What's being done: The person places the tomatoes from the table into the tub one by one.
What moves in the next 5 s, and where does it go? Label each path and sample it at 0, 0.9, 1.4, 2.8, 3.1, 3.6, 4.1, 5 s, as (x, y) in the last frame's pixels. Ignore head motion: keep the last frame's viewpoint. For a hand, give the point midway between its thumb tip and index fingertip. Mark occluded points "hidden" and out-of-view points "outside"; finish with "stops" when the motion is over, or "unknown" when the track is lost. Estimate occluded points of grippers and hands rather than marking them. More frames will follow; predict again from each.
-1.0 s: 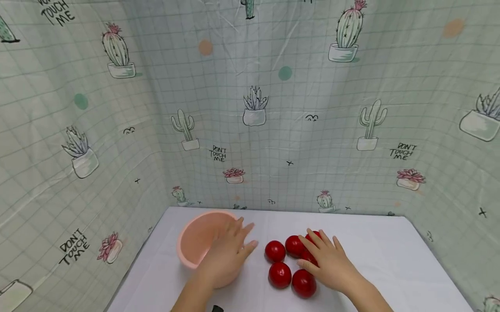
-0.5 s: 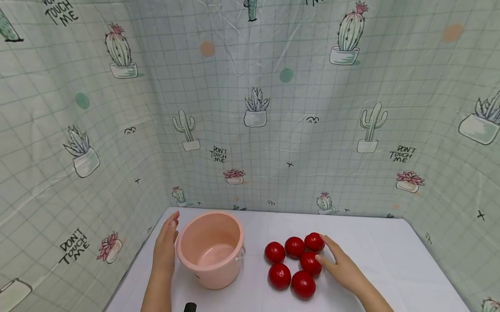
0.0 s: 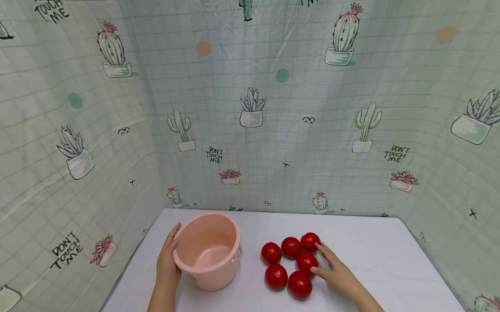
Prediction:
red tomato: (307, 262) (307, 262) (307, 260) (275, 220) (250, 212) (212, 219) (196, 234) (198, 263)
right hand: (313, 253) (308, 259) (309, 257) (282, 216) (259, 208) (223, 212) (205, 226) (208, 258)

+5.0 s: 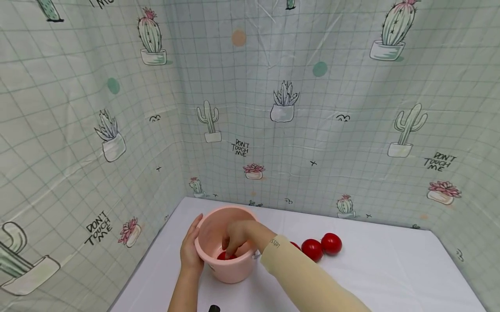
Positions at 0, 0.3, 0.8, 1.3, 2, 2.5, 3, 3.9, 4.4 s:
pink plastic tub: (228, 244) (228, 244) (228, 244) (228, 244) (229, 244) (236, 240) (241, 238) stops
red tomato: (225, 257) (233, 257) (250, 255) stops
left hand: (203, 219) (203, 219) (203, 219) (203, 219) (203, 219) (210, 216) (216, 214) stops
right hand: (229, 252) (230, 253) (241, 229) (318, 232) (341, 265) (333, 277) (328, 279) (320, 281) (320, 282)

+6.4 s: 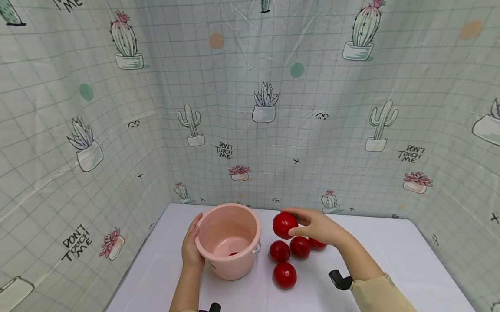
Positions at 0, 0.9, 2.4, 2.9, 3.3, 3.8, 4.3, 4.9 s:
red tomato: (285, 224) (255, 216) (223, 231) (216, 237) (220, 240) (218, 246) (234, 244) (234, 244)
right hand: (286, 220) (256, 211) (222, 227) (213, 236) (217, 238) (218, 237) (218, 228) (256, 212)

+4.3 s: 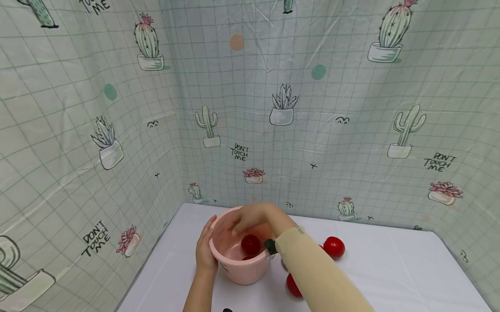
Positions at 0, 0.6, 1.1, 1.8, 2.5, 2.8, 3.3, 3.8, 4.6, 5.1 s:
red tomato: (334, 248) (334, 248) (334, 248) (334, 248) (338, 249) (338, 249) (339, 250) (340, 243) (335, 232) (327, 221)
right hand: (231, 231) (271, 216) (317, 219) (331, 232) (329, 239) (328, 239) (329, 239) (330, 234) (325, 225) (316, 214)

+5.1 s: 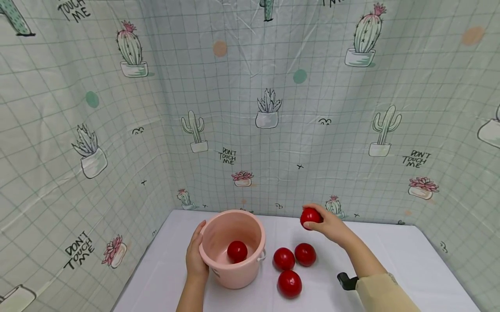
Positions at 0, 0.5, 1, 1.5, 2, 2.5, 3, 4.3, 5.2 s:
red tomato: (311, 218) (293, 208) (274, 200) (260, 203) (247, 208) (230, 220) (222, 227) (225, 259) (225, 259)
right hand: (304, 213) (287, 205) (268, 198) (254, 202) (241, 207) (224, 221) (216, 228) (220, 240) (249, 214)

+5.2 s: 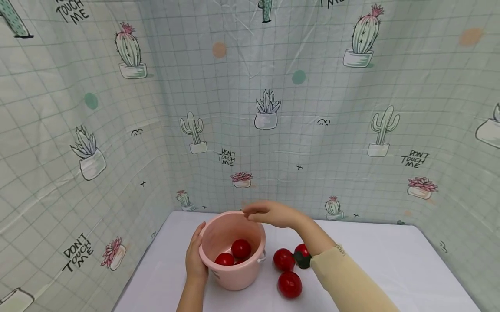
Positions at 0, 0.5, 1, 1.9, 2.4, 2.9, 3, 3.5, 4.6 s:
red tomato: (302, 254) (302, 254) (302, 254) (307, 255) (306, 255) (307, 250) (308, 248) (309, 245) (295, 226)
right hand: (248, 215) (286, 217) (301, 229) (301, 242) (299, 248) (302, 242) (302, 241) (302, 237) (291, 221)

